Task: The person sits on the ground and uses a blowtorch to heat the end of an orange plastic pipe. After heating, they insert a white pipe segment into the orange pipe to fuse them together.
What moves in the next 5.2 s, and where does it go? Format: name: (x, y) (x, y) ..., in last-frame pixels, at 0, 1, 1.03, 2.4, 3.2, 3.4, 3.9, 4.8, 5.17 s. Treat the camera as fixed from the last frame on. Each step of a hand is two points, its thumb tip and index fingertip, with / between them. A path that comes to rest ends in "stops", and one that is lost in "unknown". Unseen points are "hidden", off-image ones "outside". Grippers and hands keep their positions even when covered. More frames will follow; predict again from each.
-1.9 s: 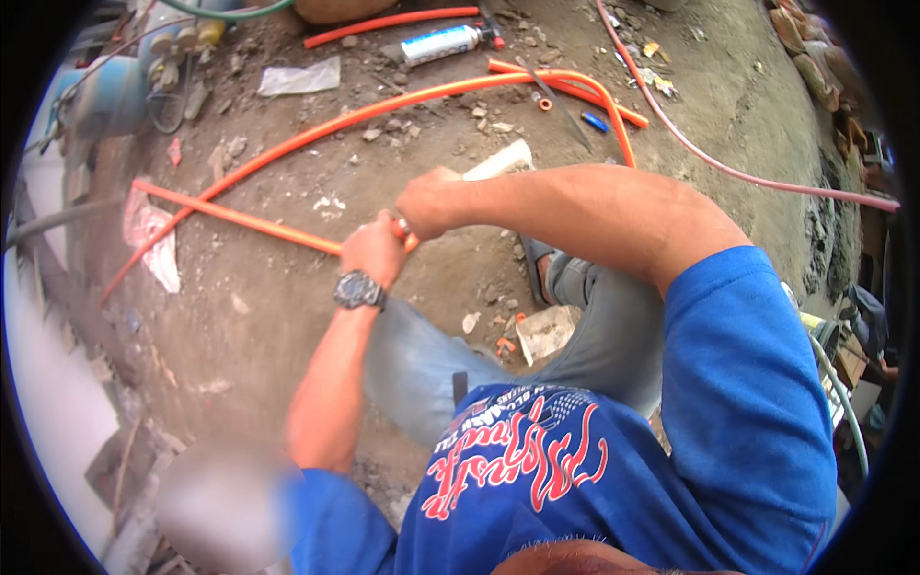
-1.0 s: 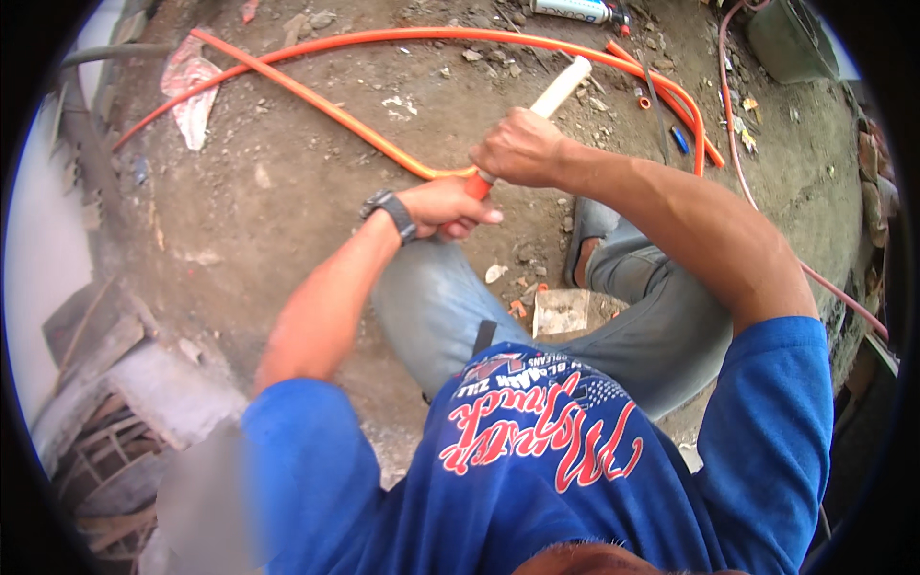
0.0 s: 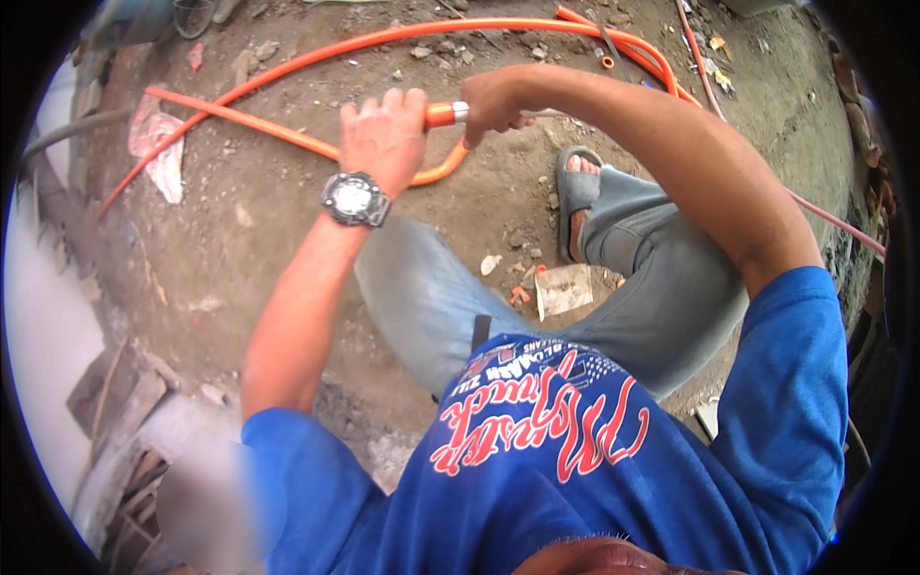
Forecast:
L-shaped bent orange pipe: (316, 147) (316, 147) (316, 147) (316, 147) (316, 147) (316, 147) (316, 147) (334, 179) (326, 193)
short orange pipe piece: (431, 115) (453, 157) (453, 154) (470, 134) (515, 144) (505, 156) (311, 154) (293, 164) (287, 173)
white pipe segment: (503, 112) (540, 92) (536, 84) (620, 132) (612, 124) stops
hacksaw blade: (607, 40) (607, 40) (607, 40) (607, 40) (607, 40) (607, 40) (607, 40) (642, 45) (667, 62)
left hand: (420, 116)/(409, 109) (472, 165)/(457, 145) (475, 166)/(461, 151) (485, 140)/(475, 125) (507, 161)/(492, 131) (514, 166)/(507, 150) (334, 145)/(329, 156) (314, 150)/(311, 163) (294, 150)/(292, 158)
right hand: (476, 144)/(495, 135) (487, 151)/(484, 143) (486, 143)/(485, 136) (575, 125)/(593, 114) (536, 135)/(532, 139) (511, 140)/(511, 149) (650, 97)/(650, 86) (643, 79)/(644, 75) (672, 85)/(677, 85)

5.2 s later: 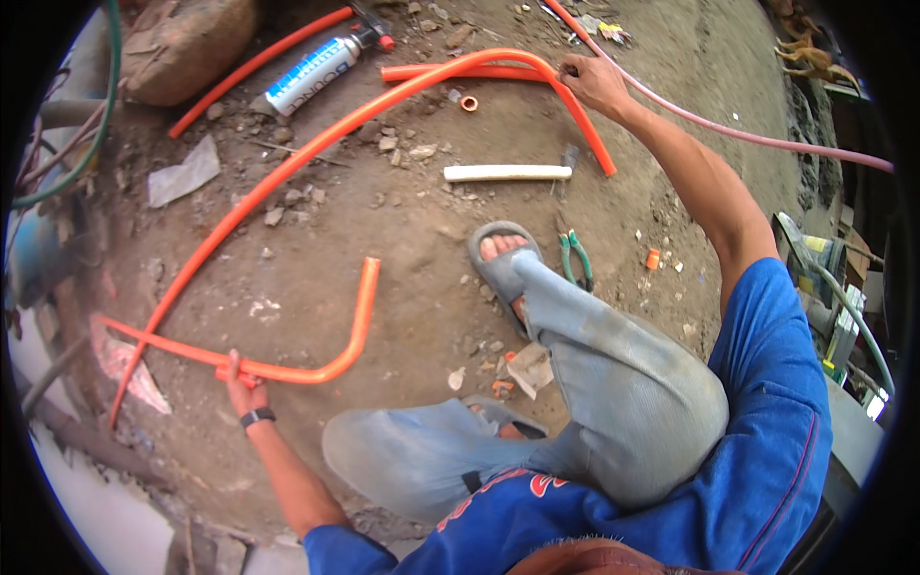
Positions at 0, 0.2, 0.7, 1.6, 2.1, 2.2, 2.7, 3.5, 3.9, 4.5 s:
L-shaped bent orange pipe: (280, 374) (276, 385) (275, 390) (288, 404) (291, 426) (292, 446) (288, 448) (275, 444) (274, 439) outside
short orange pipe piece: (237, 377) (226, 388) (226, 423) (247, 472) (242, 466) (245, 483) (241, 497) (235, 481) (229, 480) outside
white pipe segment: (507, 172) (507, 172) (507, 172) (507, 172) (461, 118) (396, 66) (351, 27) (351, 28) outside (724, 154)
hacksaw blade: (529, 69) (510, 72) (477, 117) (391, 158) (437, 118) (379, 71) (318, 35) (319, 39) (310, 26) hidden
gas canister blowtorch: (316, 73) (316, 73) (316, 73) (316, 73) (316, 73) (316, 73) (316, 73) (320, 73) (305, 67) (543, 116)
left hand: (230, 354)/(233, 360) (217, 367)/(217, 361) (212, 407)/(206, 396) (237, 457)/(225, 451) (233, 451)/(224, 440) (236, 468)/(228, 457) (232, 479)/(228, 474) (224, 464)/(223, 457) (217, 462)/(217, 454) outside
right hand: (553, 76)/(559, 70) (532, 97)/(535, 90) (511, 137)/(516, 127) (442, 157)/(443, 134) (475, 136)/(476, 119) (413, 77)/(415, 63) (381, 39)/(367, 33) (382, 42)/(367, 34) (380, 19)/(379, 17) (686, 195)/(645, 170)

